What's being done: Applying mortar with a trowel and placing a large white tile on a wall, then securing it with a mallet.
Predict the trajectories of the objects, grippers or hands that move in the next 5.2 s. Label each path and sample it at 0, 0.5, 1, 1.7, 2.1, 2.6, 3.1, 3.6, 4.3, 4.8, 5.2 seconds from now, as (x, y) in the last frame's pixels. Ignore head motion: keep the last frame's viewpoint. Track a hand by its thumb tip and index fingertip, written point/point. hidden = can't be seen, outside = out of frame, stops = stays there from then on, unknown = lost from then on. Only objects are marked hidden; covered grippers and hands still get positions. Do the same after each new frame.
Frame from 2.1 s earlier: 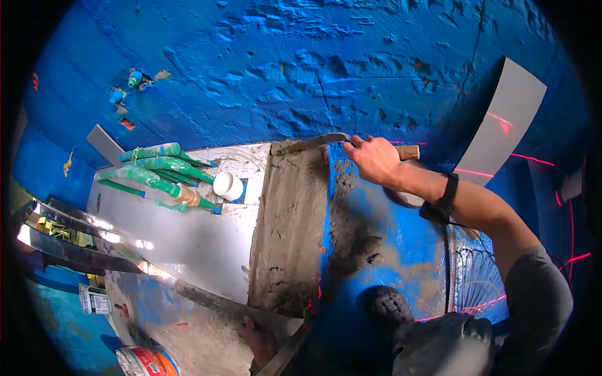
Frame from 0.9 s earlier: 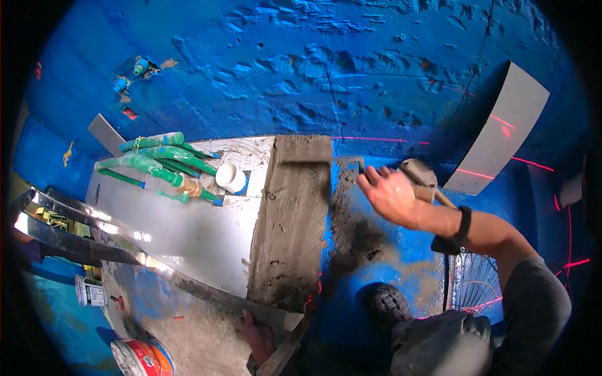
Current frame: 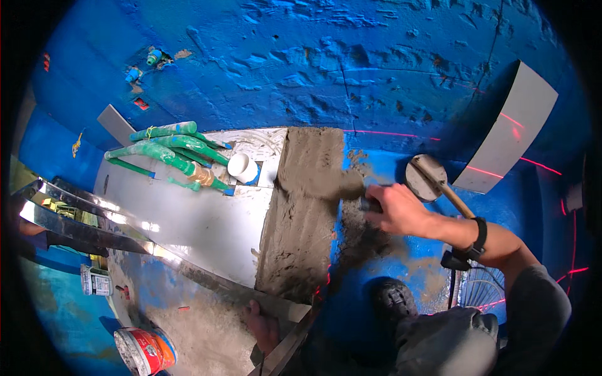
steel trowel with wooden handle: (346, 186) (342, 213) (348, 241) (393, 196) (367, 233) (377, 249) (405, 226) stops
large white rectangular tile: (511, 130) (511, 130) (511, 130) (511, 130) (511, 130) (511, 130) (511, 130) (511, 130) (515, 127) (465, 101) (343, 144)
left hand: (252, 301)/(250, 294) (252, 301)/(253, 295) (251, 301)/(254, 295) (252, 301)/(253, 295) (251, 301)/(251, 294) (249, 303)/(252, 297) (259, 274)/(267, 266) (271, 231)/(280, 225) (254, 295)/(257, 288) (254, 305)/(247, 305) (273, 306)/(258, 307)
right hand: (369, 221)/(370, 206) (386, 243)/(380, 231) (383, 260)/(380, 244) (425, 234)/(428, 226) (409, 265)/(404, 255) (414, 286)/(415, 270) (416, 259)/(421, 249) (510, 159)/(514, 156) (551, 124)/(545, 119) (536, 47)/(517, 39) (404, 56)/(391, 63)

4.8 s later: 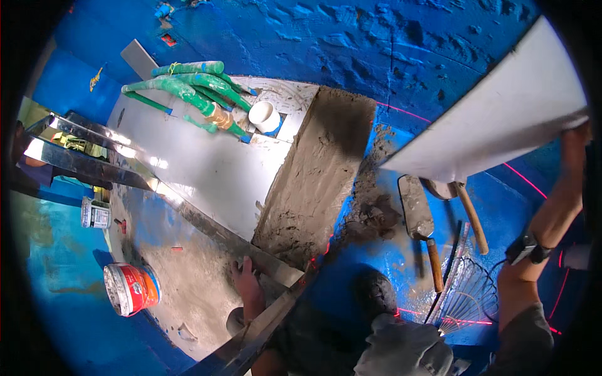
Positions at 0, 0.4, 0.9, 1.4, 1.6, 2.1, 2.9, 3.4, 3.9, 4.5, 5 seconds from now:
large white rectangular tile: (503, 113) (374, 116) (359, 134) (340, 143) (328, 148) (316, 165) (311, 174) (315, 174) stops
round-headed mallet with wooden handle: (459, 191) (459, 191) (459, 191) (459, 191) (459, 191) (459, 191) (459, 191) (459, 191) (459, 191) (456, 189) (382, 145)
left hand: (246, 259)/(238, 257) (264, 264)/(248, 262) (290, 265)/(251, 267) (271, 262)/(256, 261) (265, 258)/(261, 259) (267, 253)/(258, 258) (269, 254)/(258, 256) (271, 256)/(260, 256) (272, 252)/(260, 251) (318, 226)/(277, 189) (322, 225)/(279, 187)

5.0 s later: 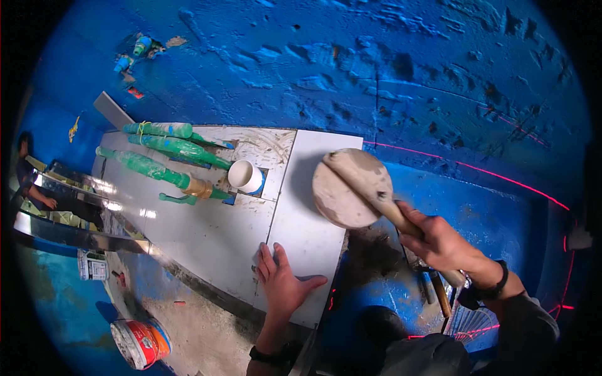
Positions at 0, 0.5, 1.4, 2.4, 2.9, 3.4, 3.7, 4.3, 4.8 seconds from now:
round-headed mallet with wooden handle: (378, 199) (338, 201) (350, 193) (316, 191) (314, 192) (338, 229) (336, 228) (321, 250) (325, 253)
left hand: (324, 279)/(274, 247) (324, 281)/(277, 248) (316, 289)/(274, 260) (322, 296)/(280, 258) (318, 294)/(275, 256) (262, 303)/(231, 301) (262, 303)/(259, 297) (264, 305)/(258, 301) (263, 302)/(256, 296)
right hand: (406, 243)/(402, 206) (366, 234)/(359, 203) (383, 233)/(374, 198) (364, 214)/(353, 207) (355, 227)/(339, 212) (352, 259)/(349, 227) (362, 258)/(357, 227) (361, 282)/(351, 250) (362, 282)/(354, 254)

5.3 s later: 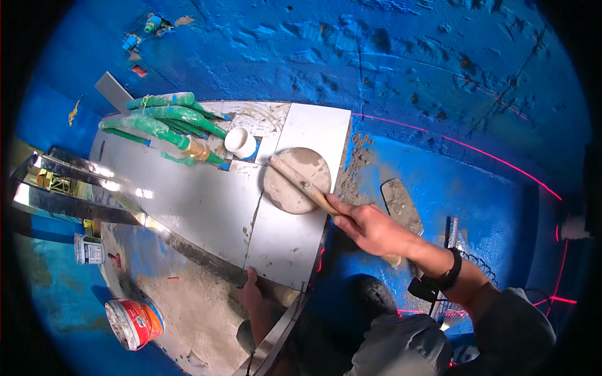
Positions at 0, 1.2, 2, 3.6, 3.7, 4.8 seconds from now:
round-headed mallet with wooden handle: (312, 192) (306, 166) (306, 201) (297, 226) (293, 226) (292, 235)
right hand: (340, 222)/(332, 196) (337, 200)/(330, 176) (346, 235)/(336, 210) (332, 248)/(318, 225) stops

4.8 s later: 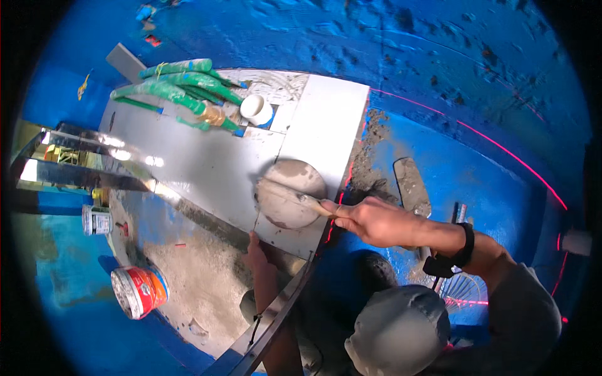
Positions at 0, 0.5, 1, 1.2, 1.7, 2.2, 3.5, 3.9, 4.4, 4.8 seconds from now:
round-headed mallet with wooden handle: (309, 202) (321, 164) (333, 152) (330, 136) (331, 152) (324, 165) (294, 171) (283, 194) (286, 184) (318, 132)
left hand: (259, 227)/(265, 227) (252, 231)/(260, 231) (252, 230)/(261, 229) (253, 229)/(262, 229) (252, 231)/(260, 229) (256, 229)/(256, 239) (257, 228)/(256, 233) (257, 231)/(254, 239) (255, 230)/(245, 237) (305, 213)/(287, 180)
right hand: (348, 221)/(333, 199) (354, 195)/(342, 173) (356, 175)/(347, 157) (360, 162)/(349, 144) (362, 178)/(353, 156) (354, 183)/(342, 162) (343, 192)/(327, 202) (331, 204)/(318, 217) (331, 206)/(318, 213) (349, 166)/(341, 174)

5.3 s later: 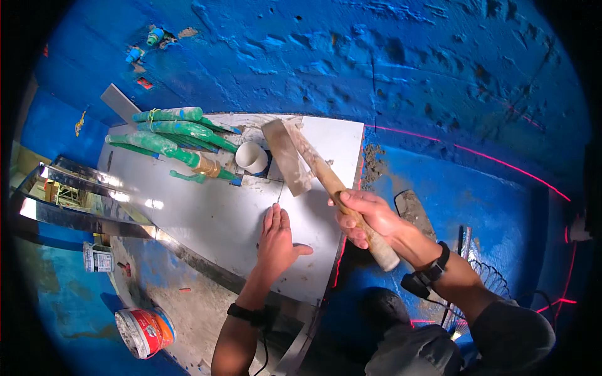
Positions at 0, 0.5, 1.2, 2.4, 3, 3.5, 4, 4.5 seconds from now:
round-headed mallet with wooden handle: (314, 171) (310, 165) (316, 181) (321, 186) (322, 185) (321, 182) (300, 206) (289, 238)
left hand: (310, 250)/(283, 212) (308, 251)/(282, 213) (310, 250)/(282, 212) (310, 247)/(283, 209) (305, 305)/(291, 256) (286, 299)/(258, 277) (290, 295)/(256, 283) (292, 294)/(256, 282)
right hand: (346, 194)/(334, 206) (350, 201)/(336, 212) (352, 209)/(339, 218) (355, 210)/(342, 222) (350, 203)/(340, 217) (351, 201)/(340, 216) (354, 230)/(341, 245) (338, 258)/(330, 269)

